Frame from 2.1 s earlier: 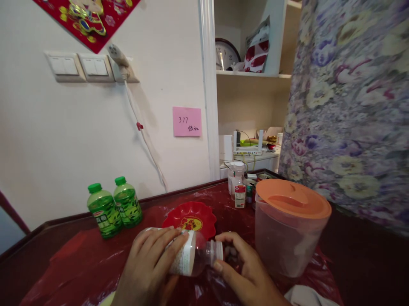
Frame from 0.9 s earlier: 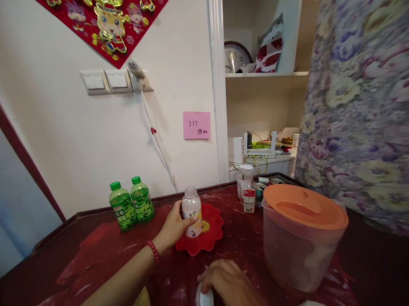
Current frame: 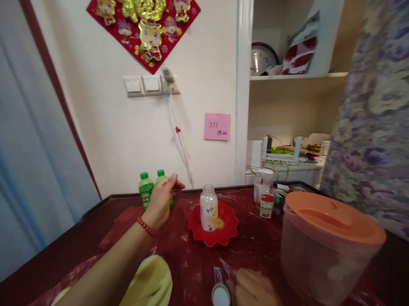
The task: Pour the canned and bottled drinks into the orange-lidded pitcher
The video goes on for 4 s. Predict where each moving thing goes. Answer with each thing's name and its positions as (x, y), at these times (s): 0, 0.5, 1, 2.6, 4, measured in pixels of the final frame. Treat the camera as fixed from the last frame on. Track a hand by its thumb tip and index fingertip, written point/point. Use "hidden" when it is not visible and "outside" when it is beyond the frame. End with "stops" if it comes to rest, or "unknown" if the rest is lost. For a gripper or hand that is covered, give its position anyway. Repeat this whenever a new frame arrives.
yellow cloth: (147, 285) (147, 285) outside outside outside
left hand: (178, 173)/(178, 183) (152, 267)/(157, 255) outside/(114, 297) outside unknown
right hand: (236, 272)/(239, 302) (230, 280)/(223, 274) outside outside outside

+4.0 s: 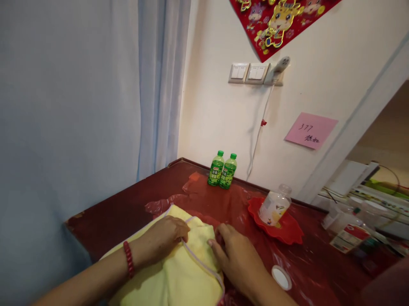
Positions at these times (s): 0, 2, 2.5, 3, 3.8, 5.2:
yellow cloth: (171, 268) hidden hidden hidden hidden (208, 182)
orange-lidded pitcher: outside outside (390, 256) (353, 217) (343, 198) (342, 189)
right hand: (212, 244)/(214, 244) outside unknown

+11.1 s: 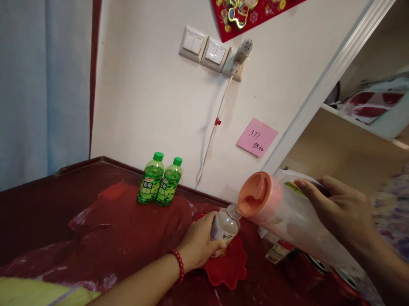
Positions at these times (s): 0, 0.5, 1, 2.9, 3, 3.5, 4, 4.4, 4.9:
white bottle cap: hidden hidden hidden outside outside outside (254, 273) (244, 217) (244, 204)
orange-lidded pitcher: (295, 219) (295, 218) (290, 215) (326, 284) stops
left hand: (220, 245)/(223, 222) (220, 246)/(223, 223) (220, 241)/(223, 218) (227, 235)/(221, 211) (228, 237)/(221, 212) (228, 238)/(222, 213) (227, 237)/(222, 213) (227, 238)/(224, 214) (228, 240)/(225, 215)
right hand: (297, 182)/(311, 198) (297, 181)/(314, 199) (296, 182)/(313, 200) outside outside outside (258, 293)/(250, 258) (240, 226)/(243, 204) (242, 208)/(242, 194)

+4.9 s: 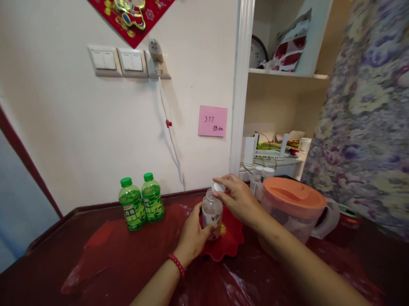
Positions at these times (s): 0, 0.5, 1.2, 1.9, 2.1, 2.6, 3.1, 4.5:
white bottle cap: (219, 187) (212, 191) stops
right hand: (215, 192)/(212, 180) (207, 196)/(204, 188) (214, 188)/(207, 179) (205, 196)/(209, 185) (212, 194)/(207, 182) (215, 193)/(210, 183) (212, 194)/(212, 184) (208, 196)/(209, 187)

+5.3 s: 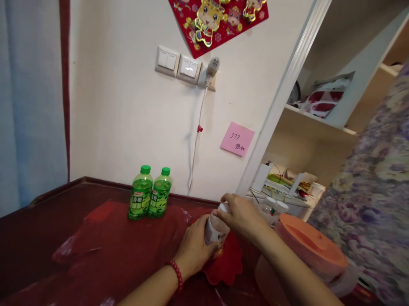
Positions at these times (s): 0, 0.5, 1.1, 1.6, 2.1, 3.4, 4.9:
clear bottle with white and yellow label: (216, 230) (231, 211) (252, 210) (251, 213) (250, 215) (284, 213) (284, 213)
white bottle cap: (224, 208) (242, 187) hidden hidden hidden (283, 201) (283, 201)
green drink bottle: (141, 194) (141, 194) (141, 194) (141, 194) (141, 194) (127, 174) (204, 213)
green bottle cap: (145, 169) (145, 169) (145, 169) (145, 169) (145, 169) (136, 144) (275, 237)
left hand: (217, 243)/(215, 220) (202, 212)/(200, 202) (203, 213)/(200, 204) (204, 215)/(202, 205) (203, 217)/(203, 207) (156, 173)/(137, 164) (210, 220)/(228, 203)
right hand: (216, 209)/(222, 204) (236, 189)/(239, 186) (249, 190)/(253, 187) (247, 194)/(251, 188) (247, 195)/(250, 190) (301, 254)/(291, 266) (283, 244)/(282, 238)

